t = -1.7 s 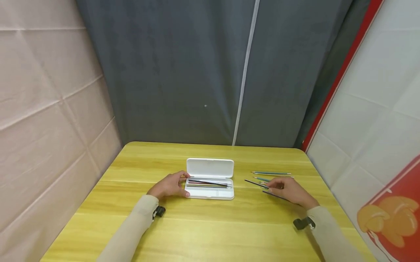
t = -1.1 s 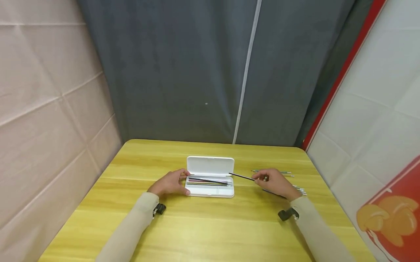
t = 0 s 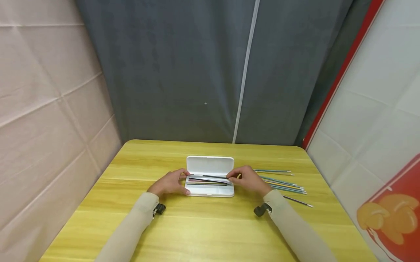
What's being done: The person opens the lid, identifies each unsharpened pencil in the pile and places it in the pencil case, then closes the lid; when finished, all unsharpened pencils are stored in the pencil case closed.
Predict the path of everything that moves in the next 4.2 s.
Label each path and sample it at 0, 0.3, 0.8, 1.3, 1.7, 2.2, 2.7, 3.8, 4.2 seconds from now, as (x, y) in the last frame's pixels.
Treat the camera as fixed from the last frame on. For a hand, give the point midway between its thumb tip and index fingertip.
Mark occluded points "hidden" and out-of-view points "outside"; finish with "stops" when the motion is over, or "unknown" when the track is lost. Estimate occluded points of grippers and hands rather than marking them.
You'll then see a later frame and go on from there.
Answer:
dark unsharpened pencil: (222, 178) (217, 178) (211, 179) stops
right hand: (227, 181) (222, 181) (217, 182) (215, 183) (214, 182) (216, 181) (217, 182) (229, 182) (238, 183)

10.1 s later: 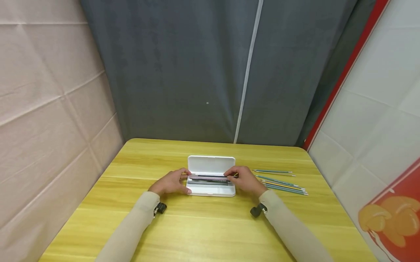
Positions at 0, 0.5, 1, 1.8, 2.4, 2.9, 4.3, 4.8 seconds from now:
left hand: (191, 186) (191, 186) (191, 186) (191, 186) (191, 185) (190, 184) (189, 169) (189, 170)
right hand: (226, 178) (219, 179) (216, 180) (219, 180) (226, 177) (235, 172) (233, 169) (233, 170)

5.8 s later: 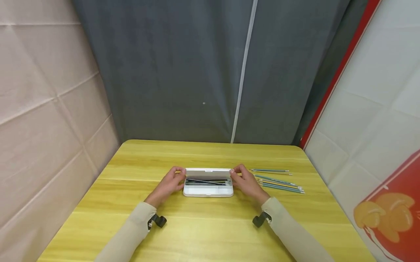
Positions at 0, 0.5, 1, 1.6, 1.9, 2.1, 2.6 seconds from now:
left hand: (184, 173) (184, 176) (186, 181) (186, 184) stops
right hand: (230, 173) (231, 177) (230, 182) (229, 183) stops

